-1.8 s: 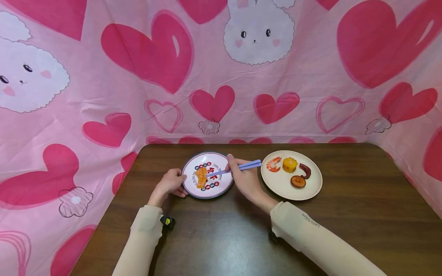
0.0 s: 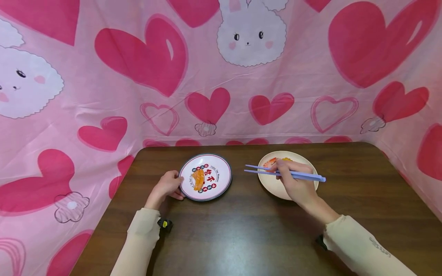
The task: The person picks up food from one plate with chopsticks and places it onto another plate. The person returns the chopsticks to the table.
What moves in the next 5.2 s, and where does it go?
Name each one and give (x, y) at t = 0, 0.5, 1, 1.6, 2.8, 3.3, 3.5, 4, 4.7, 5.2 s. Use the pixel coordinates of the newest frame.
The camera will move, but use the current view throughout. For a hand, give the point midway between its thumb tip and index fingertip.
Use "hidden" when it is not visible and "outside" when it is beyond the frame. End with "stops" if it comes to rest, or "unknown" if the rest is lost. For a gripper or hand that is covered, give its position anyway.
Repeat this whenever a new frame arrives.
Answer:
lavender chopsticks: (285, 173) (297, 175) (311, 175) (321, 177) (332, 186) (333, 187) (333, 187) (332, 188) (330, 186) (329, 185)
right hand: (276, 167) (289, 169) (302, 169) (312, 171) (323, 179) (325, 182) (325, 182) (324, 182) (322, 180) (320, 179)

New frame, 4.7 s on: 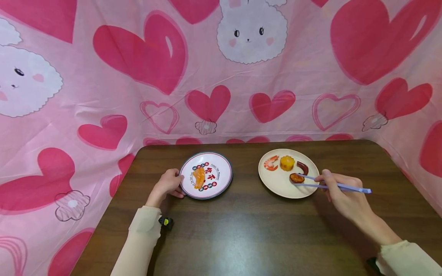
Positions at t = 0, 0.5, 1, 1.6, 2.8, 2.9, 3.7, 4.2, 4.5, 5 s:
lavender chopsticks: (331, 185) (330, 183) (329, 186) (329, 189) (328, 188) (328, 189) (326, 188) (321, 187) (319, 186) (313, 183)
round brown mushroom: (297, 179) (296, 177) (297, 179) (296, 179) (295, 177) (294, 177) (291, 176) (286, 174) (284, 173) (277, 171)
right hand: (323, 178) (321, 177) (323, 179) (323, 183) (322, 183) (322, 183) (320, 182) (314, 181) (312, 179) (305, 177)

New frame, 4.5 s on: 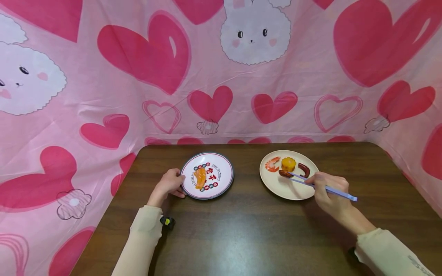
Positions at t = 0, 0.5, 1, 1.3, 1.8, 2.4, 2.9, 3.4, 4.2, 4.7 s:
lavender chopsticks: (321, 187) (315, 185) (311, 184) (308, 182) (302, 181) (295, 177) (278, 173) (266, 172) (249, 174) (239, 178)
round brown mushroom: (286, 174) (279, 172) (275, 171) (273, 170) (267, 169) (260, 165) (248, 163) (239, 163) (224, 167) (217, 170)
right hand: (314, 180) (307, 179) (302, 179) (299, 178) (294, 176) (286, 173) (270, 170) (256, 169) (239, 172) (230, 177)

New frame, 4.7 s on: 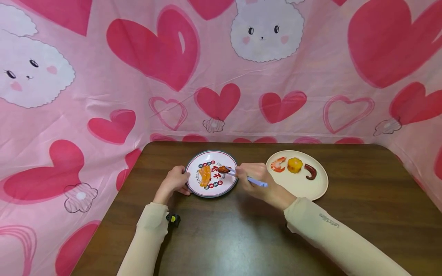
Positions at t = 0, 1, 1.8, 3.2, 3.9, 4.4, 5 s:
lavender chopsticks: (246, 178) (236, 182) (233, 182) (235, 185) (237, 185) stops
round brown mushroom: (224, 169) (217, 177) (216, 179) (215, 181) stops
right hand: (237, 176) (226, 183) (224, 184) (226, 185) (227, 187) (229, 187) (224, 191)

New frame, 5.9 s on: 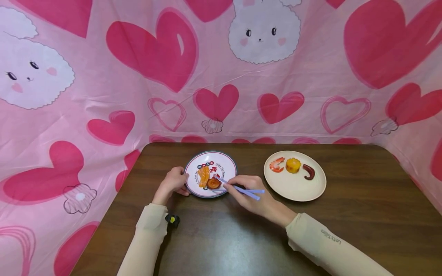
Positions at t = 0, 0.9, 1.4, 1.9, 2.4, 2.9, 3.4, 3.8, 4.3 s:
lavender chopsticks: (239, 189) (242, 184) (248, 184) (259, 180) (272, 180) (280, 180) (299, 177) (311, 176) (320, 176)
right hand: (224, 189) (229, 186) (236, 181) (251, 176) (263, 176) (270, 177) (291, 169) (302, 168) (312, 167)

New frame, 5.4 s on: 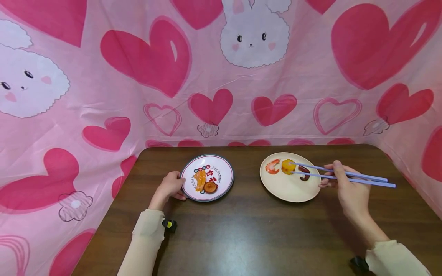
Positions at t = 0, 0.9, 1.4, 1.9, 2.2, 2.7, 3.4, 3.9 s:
lavender chopsticks: (343, 176) (354, 176) (351, 175) (348, 176) (346, 177) (342, 177) stops
right hand: (333, 164) (346, 164) (342, 165) (338, 166) (337, 167) (334, 169) stops

